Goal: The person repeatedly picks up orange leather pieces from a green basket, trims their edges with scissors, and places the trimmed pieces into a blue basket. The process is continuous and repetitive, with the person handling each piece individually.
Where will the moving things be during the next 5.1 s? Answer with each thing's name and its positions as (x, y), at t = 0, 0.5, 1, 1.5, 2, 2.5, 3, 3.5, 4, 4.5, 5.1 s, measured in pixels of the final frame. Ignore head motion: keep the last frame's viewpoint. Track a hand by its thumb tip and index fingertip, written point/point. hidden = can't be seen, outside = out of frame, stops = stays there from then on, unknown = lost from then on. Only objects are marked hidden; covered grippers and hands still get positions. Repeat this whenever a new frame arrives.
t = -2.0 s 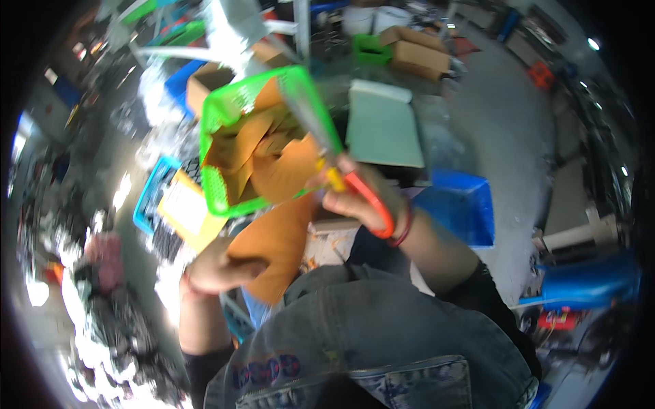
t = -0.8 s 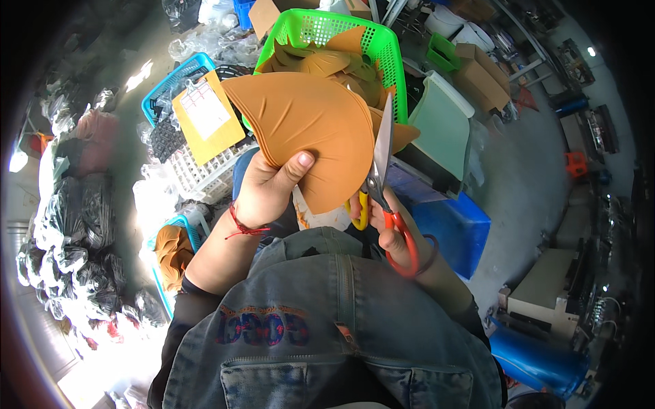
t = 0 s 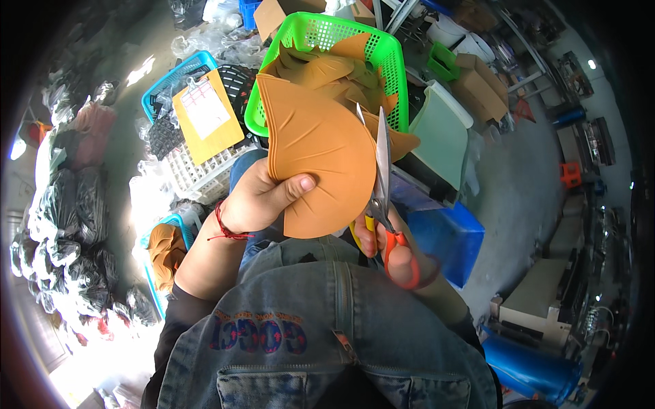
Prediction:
scissors with orange and yellow handles: (378, 208) (376, 209) (370, 198) (372, 210) (369, 214) (320, 165) (271, 187) (288, 188) (366, 208) (435, 231) (430, 209)
orange curved leather piece: (322, 158) (303, 169) (310, 207) (315, 216) (310, 223) (257, 234) (159, 276) (168, 267) (156, 259) stops
pair of orange curved leather pieces: hidden hidden hidden hidden hidden hidden hidden hidden (307, 74) (335, 69) (333, 50)
left hand: (309, 182)/(326, 166) (297, 193)/(315, 159) (300, 213)/(319, 194) (304, 220)/(321, 206) (302, 222)/(319, 206) (260, 243)/(274, 210) (172, 269)/(171, 269) (180, 260)/(188, 270) (166, 195)/(168, 192) (323, 99)/(312, 76) (327, 77)/(316, 48)
right hand: (393, 248)/(363, 224) (401, 245)/(361, 222) (397, 238)/(355, 190) (397, 256)/(353, 198) (389, 252)/(352, 212) (308, 202)/(302, 191) (271, 212)/(270, 209) (283, 210)/(280, 204) (349, 244)/(350, 229) (425, 243)/(415, 231) (418, 224)/(412, 213)

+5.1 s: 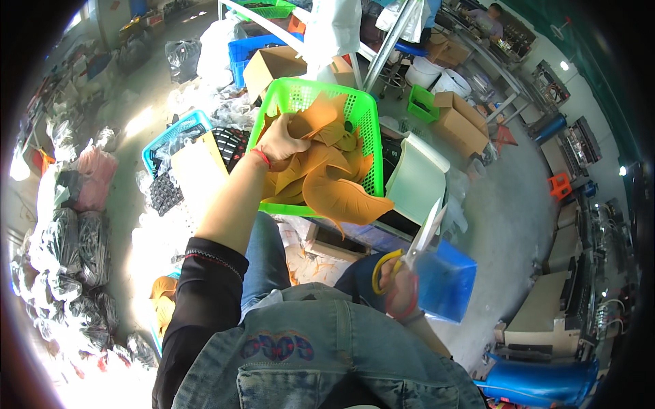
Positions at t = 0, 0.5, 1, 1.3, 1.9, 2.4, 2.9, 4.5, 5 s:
scissors with orange and yellow handles: (409, 258) (418, 166) (440, 157) (433, 159) (426, 175) (453, 218) (438, 208) (408, 277) (331, 280)
pair of orange curved leather pieces: (312, 120) (371, 143) (372, 157) (364, 159) (342, 178) (378, 202) (344, 201) (358, 275) (156, 300)
left hand: (309, 145)/(298, 116) (380, 192)/(349, 134) (350, 176)/(360, 162) (346, 172)/(350, 161) (315, 168)/(319, 153) (333, 209)/(358, 190) (314, 193)/(309, 188) (345, 293)/(355, 274) (151, 306)/(152, 311)
right hand: (399, 272)/(393, 263) (385, 176)/(382, 150) (401, 176)/(401, 145) (390, 179)/(390, 153) (389, 196)/(396, 184) (401, 204)/(422, 195) (421, 217)/(403, 198) (366, 298)/(367, 281) (326, 306)/(321, 292)

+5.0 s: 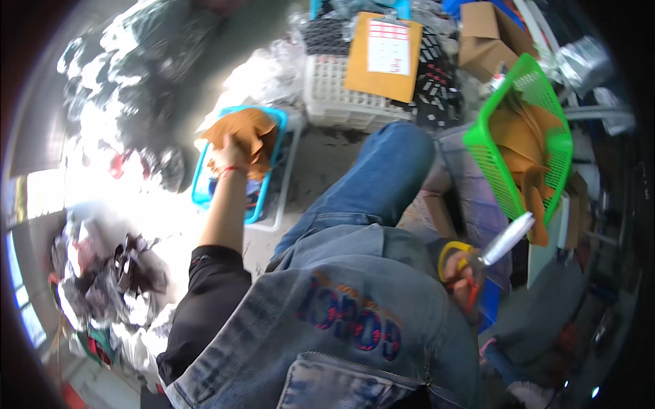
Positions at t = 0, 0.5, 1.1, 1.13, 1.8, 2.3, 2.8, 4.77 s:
scissors with orange and yellow handles: (475, 263) (547, 247) (588, 282) (588, 286) (593, 284) (582, 277) (533, 174) (524, 176)
pair of orange curved leather pieces: (241, 129) (240, 149) (279, 134) (279, 134) (279, 134) (279, 134) hidden hidden
orange curved leather piece: hidden (534, 112) (531, 123) (539, 125) (541, 244) (536, 215) (221, 140) (236, 158)
left hand: (227, 131)/(222, 137) (218, 144)/(200, 151) (510, 144)/(515, 130) (515, 134)/(521, 124) (542, 185)/(548, 221) (509, 216)/(530, 194) (212, 144)/(209, 139) (373, 219)/(376, 211)
right hand: (455, 281)/(451, 261) (500, 261)/(530, 246) (571, 299)/(552, 273) (571, 302)/(553, 275) (552, 264)/(560, 261) (555, 268)/(548, 263) (531, 184)/(532, 185) unknown

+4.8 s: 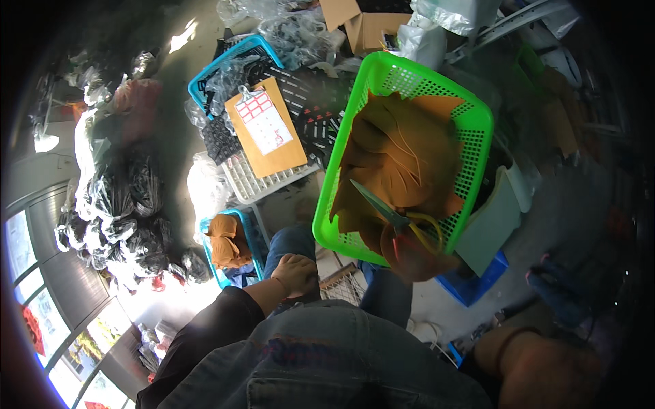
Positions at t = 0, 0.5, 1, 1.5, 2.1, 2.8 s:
left hand: (312, 281)/(314, 272) (274, 342)/(275, 337) (235, 346)/(237, 339) (172, 308)/(174, 303) (80, 221)/(83, 223) (86, 43)/(86, 43)

